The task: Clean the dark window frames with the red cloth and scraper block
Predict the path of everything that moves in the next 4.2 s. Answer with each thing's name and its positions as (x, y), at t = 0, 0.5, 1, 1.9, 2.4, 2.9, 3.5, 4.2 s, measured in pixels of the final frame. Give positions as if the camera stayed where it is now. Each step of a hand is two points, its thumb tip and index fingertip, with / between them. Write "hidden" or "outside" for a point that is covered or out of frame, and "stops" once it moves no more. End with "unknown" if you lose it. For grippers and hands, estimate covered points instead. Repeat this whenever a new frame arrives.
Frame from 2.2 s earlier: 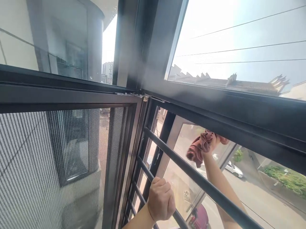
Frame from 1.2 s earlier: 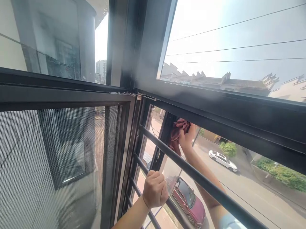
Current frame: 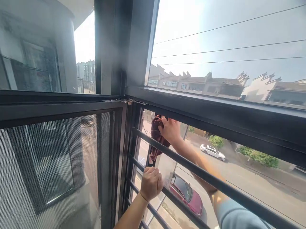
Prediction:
red cloth: (158, 134) (160, 135) (162, 135) (160, 148) (158, 156) (153, 161) (141, 123) (142, 139)

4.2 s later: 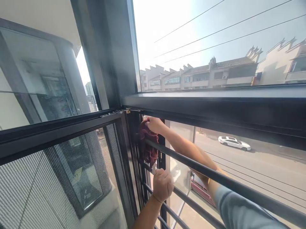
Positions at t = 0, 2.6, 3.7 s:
red cloth: (149, 142) (143, 157) (148, 159)
right hand: (146, 122)/(145, 124) (143, 148)/(140, 140) (150, 149)/(144, 134)

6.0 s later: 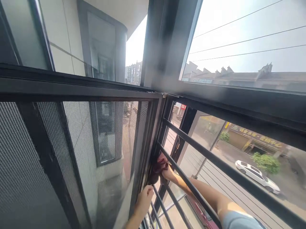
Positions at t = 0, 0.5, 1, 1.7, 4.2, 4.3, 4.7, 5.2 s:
red cloth: hidden hidden (171, 209) outside (155, 172) (157, 169) (156, 169) (154, 168)

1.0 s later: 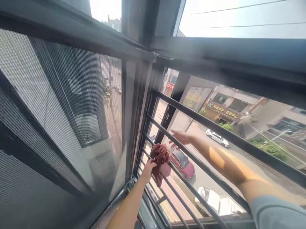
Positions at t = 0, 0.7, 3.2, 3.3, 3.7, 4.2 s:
red cloth: (161, 162) (109, 210) (145, 140) (147, 137) (146, 137) (145, 137)
left hand: (156, 164)/(155, 163) (102, 196)/(108, 192) (136, 173)/(134, 174) (135, 173)/(132, 173) unknown
right hand: (170, 132)/(171, 139) (176, 126)/(178, 129) (148, 137)/(146, 134) (148, 133)/(146, 132) unknown

